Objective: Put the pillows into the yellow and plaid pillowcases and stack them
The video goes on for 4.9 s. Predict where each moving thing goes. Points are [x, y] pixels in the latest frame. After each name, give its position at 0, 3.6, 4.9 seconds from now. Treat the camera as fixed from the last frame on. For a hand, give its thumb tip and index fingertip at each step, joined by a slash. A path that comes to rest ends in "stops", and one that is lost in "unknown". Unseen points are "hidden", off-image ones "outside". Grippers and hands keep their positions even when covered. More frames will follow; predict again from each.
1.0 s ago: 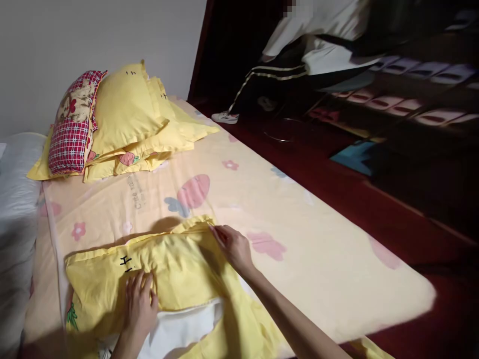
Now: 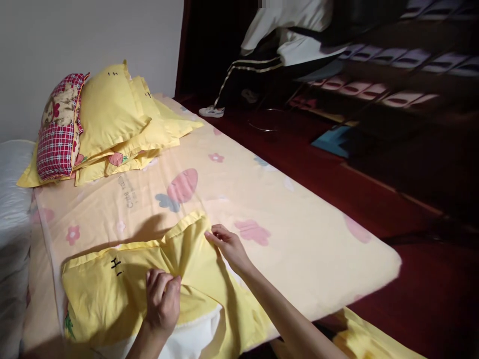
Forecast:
right hand: [202, 232]/[208, 241] [240, 289]/[241, 280] [237, 286]/[234, 275]

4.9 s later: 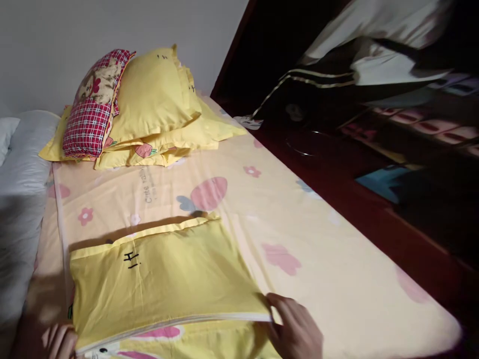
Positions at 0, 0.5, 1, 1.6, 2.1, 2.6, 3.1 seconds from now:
pillow in yellow pillowcase: [165, 297] [167, 296] [165, 294] [170, 298] [161, 291] stops
right hand: [259, 306]/[256, 295] [226, 312]/[218, 286] [211, 321]/[209, 323] [219, 308]/[208, 307] [195, 302]/[195, 308] [228, 266]/[230, 270] [209, 249]/[214, 256]

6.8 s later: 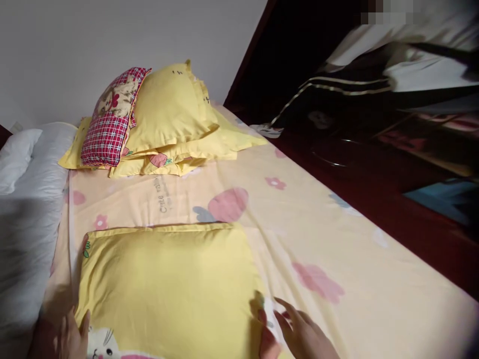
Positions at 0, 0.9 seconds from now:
left hand: [84, 307]/[74, 303] [151, 247]/[152, 235]
right hand: [272, 303]/[268, 299] [165, 251]/[160, 239]

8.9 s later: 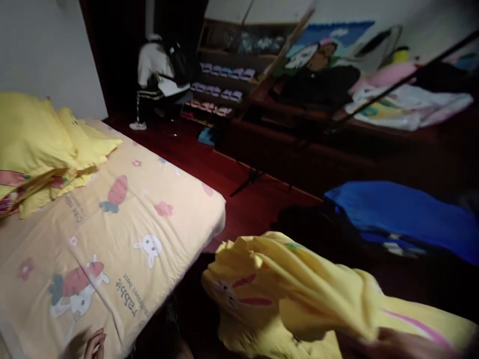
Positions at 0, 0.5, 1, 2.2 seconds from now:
empty yellow pillowcase: [222, 337] outside outside hidden

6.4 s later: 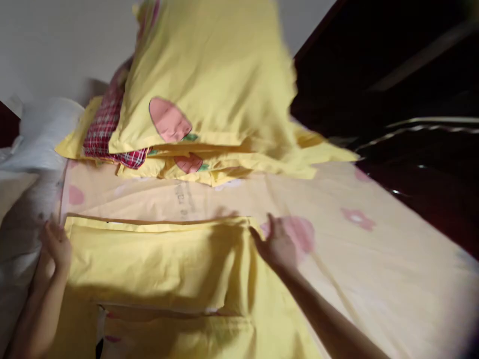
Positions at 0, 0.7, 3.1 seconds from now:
empty yellow pillowcase: [168, 294] [174, 318] [174, 318]
right hand: [250, 234]/[254, 223] [216, 251]/[215, 232] outside

